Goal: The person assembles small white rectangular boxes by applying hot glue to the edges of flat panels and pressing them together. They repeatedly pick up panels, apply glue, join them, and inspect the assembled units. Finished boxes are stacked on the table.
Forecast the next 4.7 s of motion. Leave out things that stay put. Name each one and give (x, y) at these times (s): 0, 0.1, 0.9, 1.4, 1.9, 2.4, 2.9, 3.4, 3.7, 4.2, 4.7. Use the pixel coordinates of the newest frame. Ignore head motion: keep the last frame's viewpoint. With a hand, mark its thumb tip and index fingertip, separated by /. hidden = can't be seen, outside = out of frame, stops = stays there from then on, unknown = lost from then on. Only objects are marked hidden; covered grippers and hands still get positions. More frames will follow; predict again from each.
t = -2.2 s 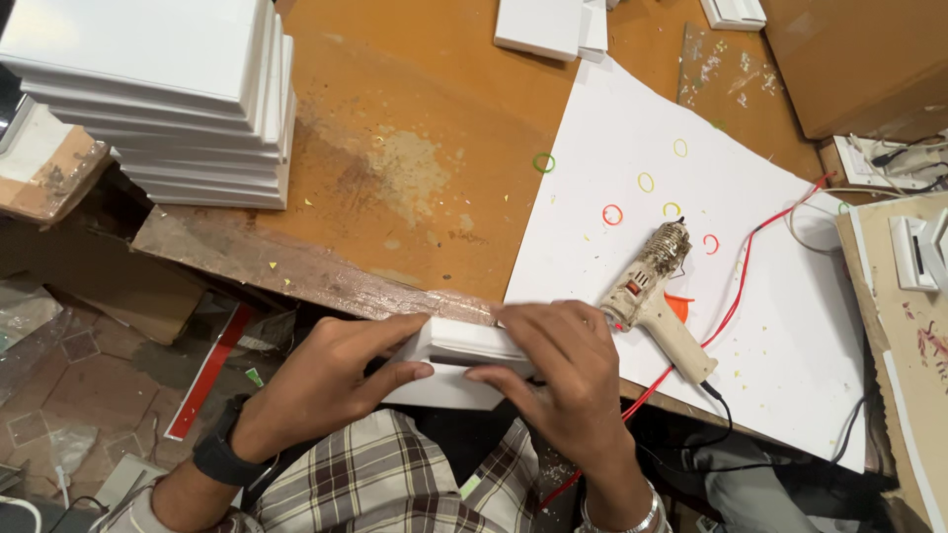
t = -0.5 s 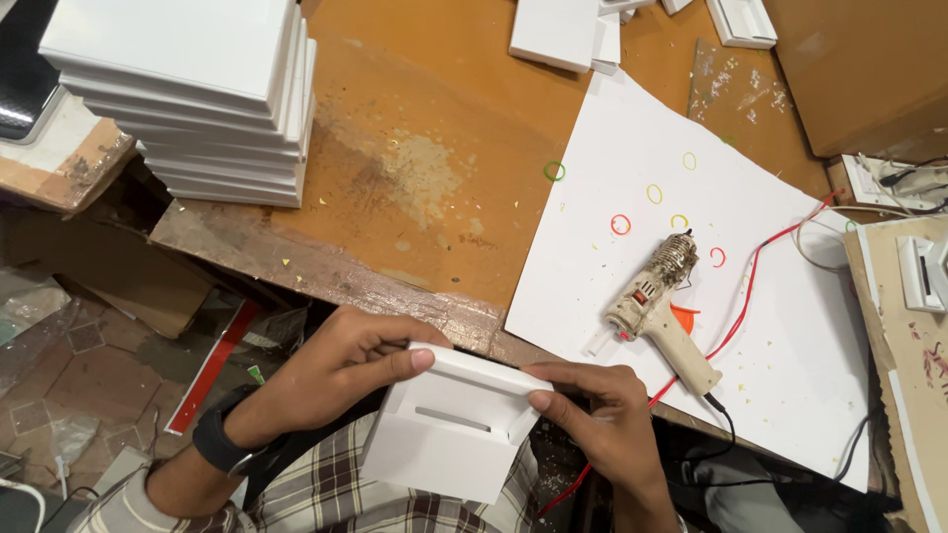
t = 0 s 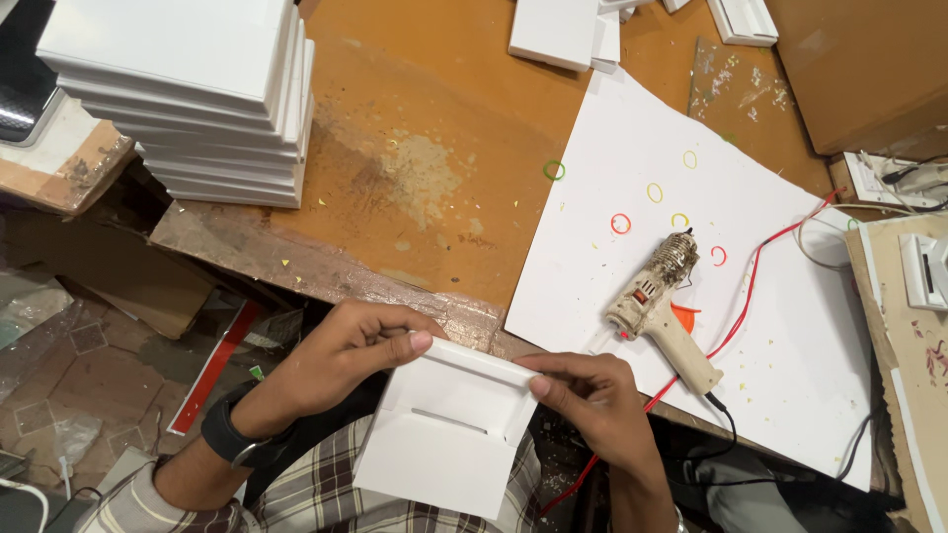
white rectangular box tray: (449, 423) (449, 419) (439, 393) (431, 360) (433, 342) (436, 365) (429, 385) (442, 371) (434, 374) (427, 363) (470, 351)
left hand: (424, 340)/(444, 348) (426, 339)/(443, 344) (424, 323)/(436, 322) (406, 279)/(422, 280) (393, 264)/(411, 269) (407, 293)/(423, 291) (411, 309)/(423, 304) (433, 310)/(439, 307) (422, 305)/(431, 297) (405, 299)/(410, 289) (431, 312)/(438, 261)
right hand: (533, 384)/(522, 367) (533, 373)/(519, 360) (520, 368)/(521, 351) (511, 322)/(513, 292) (506, 356)/(501, 339) (544, 341)/(550, 334) (541, 325)/(553, 339) (501, 347)/(502, 319) (528, 350)/(521, 333) (571, 329)/(558, 341) (510, 363)/(506, 327)

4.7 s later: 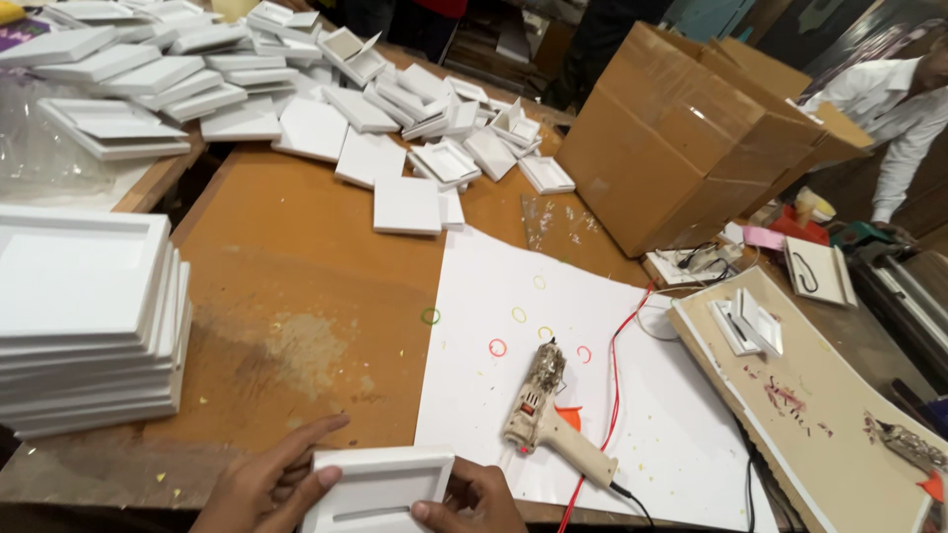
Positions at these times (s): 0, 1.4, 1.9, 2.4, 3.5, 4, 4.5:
white rectangular box tray: (378, 500) hidden hidden hidden (355, 409) stops
beige hot glue gun with orange trigger: (536, 406) (536, 406) (536, 406) (536, 406) (554, 427) (417, 478) (435, 499)
right hand: (417, 501)/(412, 465) (422, 463)/(429, 415) (462, 461)/(466, 421) (491, 451)/(501, 418) (550, 478)/(533, 436) (422, 524)/(401, 514) outside

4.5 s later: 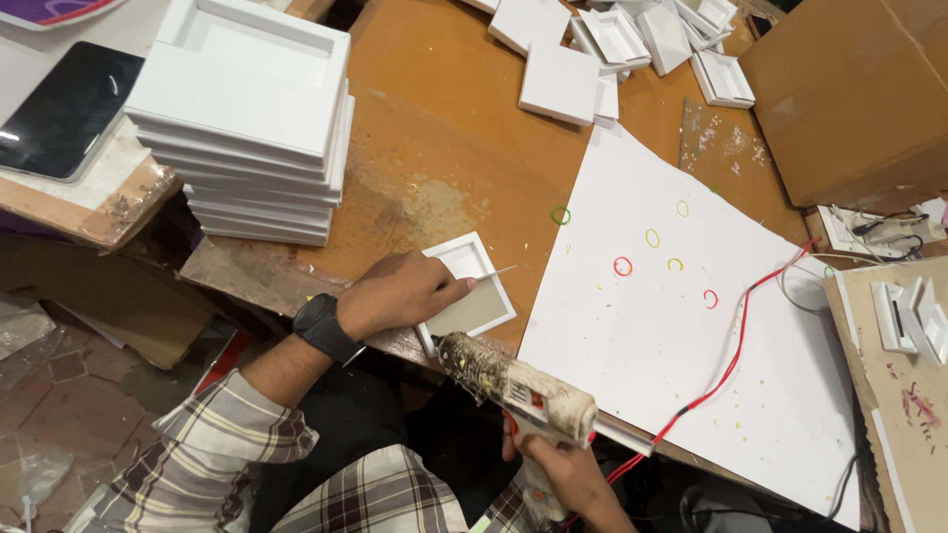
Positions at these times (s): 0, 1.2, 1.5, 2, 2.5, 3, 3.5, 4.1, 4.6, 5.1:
white rectangular box tray: (461, 292) (452, 291) (452, 288) (457, 297) (457, 280) (246, 36) (228, 77) stops
beige hot glue gun with orange trigger: (527, 400) (614, 385) (642, 336) (628, 328) stops
white rectangular box tray: (558, 83) (558, 83) (558, 83) (558, 83) (558, 83) (558, 83) (558, 83) (548, 62) (485, 260) (468, 264)
left hand: (472, 283)/(442, 299) (477, 325)/(443, 312) (444, 340)/(454, 298) (442, 357)/(446, 334) (409, 323)/(393, 268) (156, 28)/(130, 10) (395, 286)/(387, 267) (413, 287)/(397, 269) (445, 281)/(424, 235) (460, 258)/(447, 237)
right hand: (523, 438)/(509, 432) (601, 413)/(591, 398) (635, 374)/(657, 333) (489, 364)/(522, 300) (501, 316)/(500, 302) (469, 260)/(461, 254) (557, 142)/(560, 107) (578, 96)/(587, 76) (559, 279)/(543, 274) (600, 388)/(659, 337)

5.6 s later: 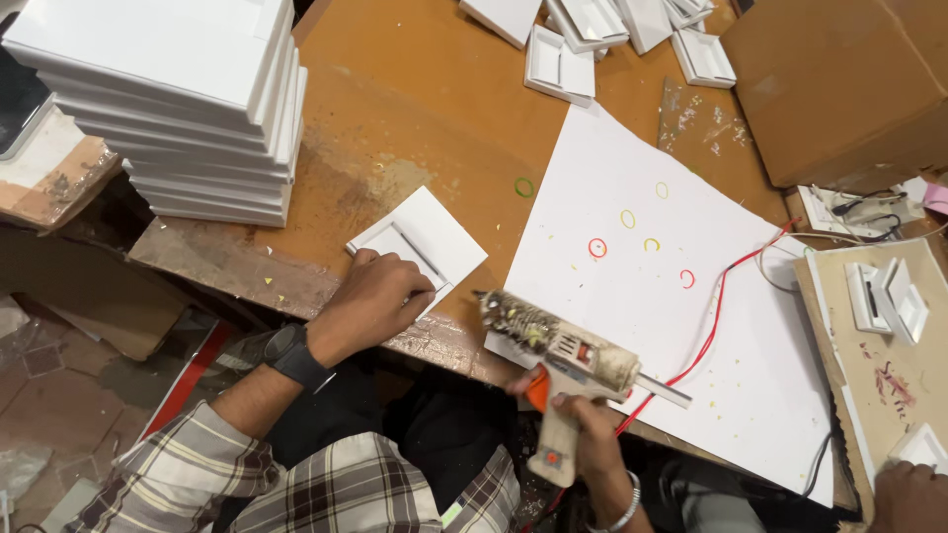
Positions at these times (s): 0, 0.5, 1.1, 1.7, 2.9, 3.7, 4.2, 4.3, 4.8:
beige hot glue gun with orange trigger: (566, 357) (541, 352) (531, 368) (633, 360) (541, 376) (486, 416) (643, 392) (663, 387) (540, 396)
white rectangular box tray: (418, 249) (418, 254) (417, 253) (404, 256) (397, 271) (394, 273) (391, 272) (372, 276) (388, 280)
left hand: (426, 299)/(424, 300) (428, 300)/(424, 301) (429, 303)/(425, 303) (440, 335)/(440, 295) (433, 302)/(430, 305) (431, 303)/(428, 307) (383, 327)/(388, 323) (407, 330)/(404, 322) (430, 311)/(429, 315)
right hand: (555, 401)/(536, 370) (534, 392)/(508, 378) (532, 414)/(500, 388) (649, 402)/(617, 372) (526, 417)/(503, 402) (476, 457)/(455, 442) (647, 435)/(617, 385) (657, 415)/(632, 383) (522, 444)/(501, 415)

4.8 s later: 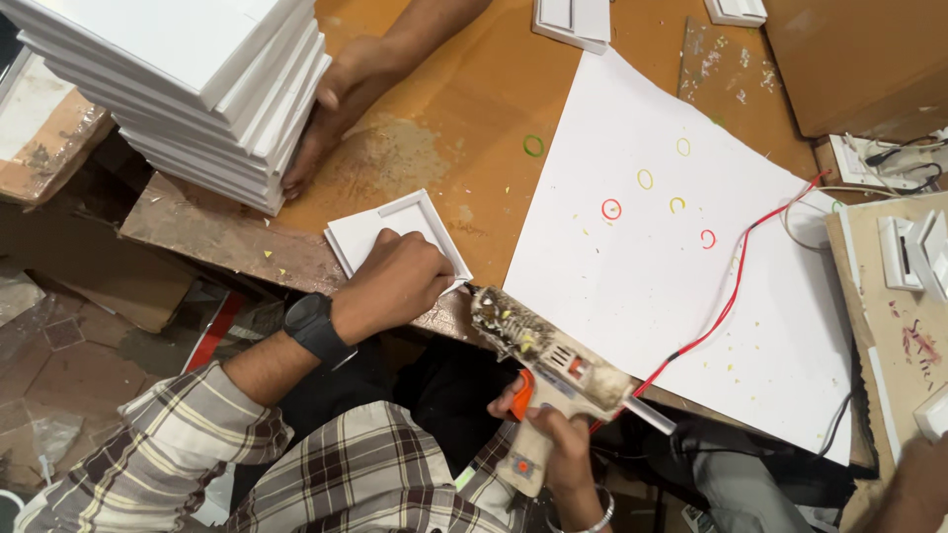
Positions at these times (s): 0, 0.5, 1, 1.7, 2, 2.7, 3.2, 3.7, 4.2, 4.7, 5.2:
beige hot glue gun with orange trigger: (557, 367) (541, 368) (554, 374) (638, 295) stops
white rectangular box tray: (397, 249) (397, 255) (396, 254) (418, 276) (455, 332) (449, 404) (457, 369) (455, 354) (452, 377) (451, 410) (437, 384)
left hand: (442, 281)/(441, 284) (444, 281)/(445, 285) (443, 280)/(440, 285) (418, 220)/(408, 202) (435, 292)/(419, 268) (409, 356)/(398, 359) (409, 349)/(412, 325) (409, 334)/(417, 299) (419, 361)/(430, 320) (446, 421)/(447, 379) (401, 369)/(415, 326)
right hand: (537, 413)/(516, 384) (522, 412)/(502, 397) (536, 418)/(520, 379) (541, 337)/(566, 293) (495, 320)/(519, 296) (518, 382)/(514, 351) (520, 373)/(520, 339) (526, 347)/(520, 320) (461, 374)/(494, 301) (499, 323)/(498, 362) (546, 323)/(507, 338)

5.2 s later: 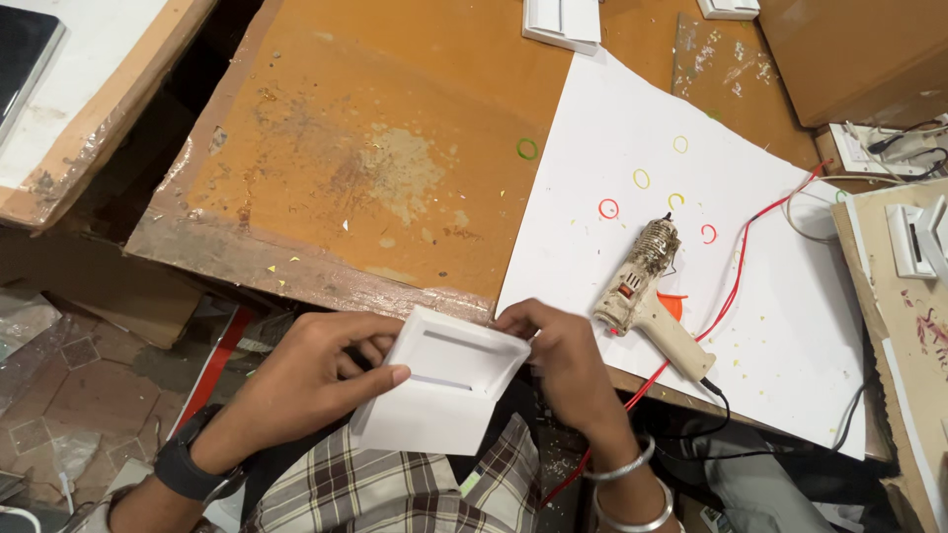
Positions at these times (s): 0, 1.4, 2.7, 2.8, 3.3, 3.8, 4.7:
white rectangular box tray: (440, 383) (445, 372) (472, 384) (462, 386) (462, 397) (467, 394) (420, 262)
left hand: (404, 370)/(416, 327) (413, 345)/(428, 337) (443, 420)/(441, 377) (451, 428)/(447, 384) (426, 425)/(429, 386) (435, 340)/(449, 322) (400, 270)/(376, 211)
right hand: (545, 317)/(508, 334) (505, 401)/(521, 337) (479, 420)/(514, 355) (466, 423)/(493, 368) (496, 420)/(498, 378) (545, 353)/(542, 329) (600, 329)/(677, 268)

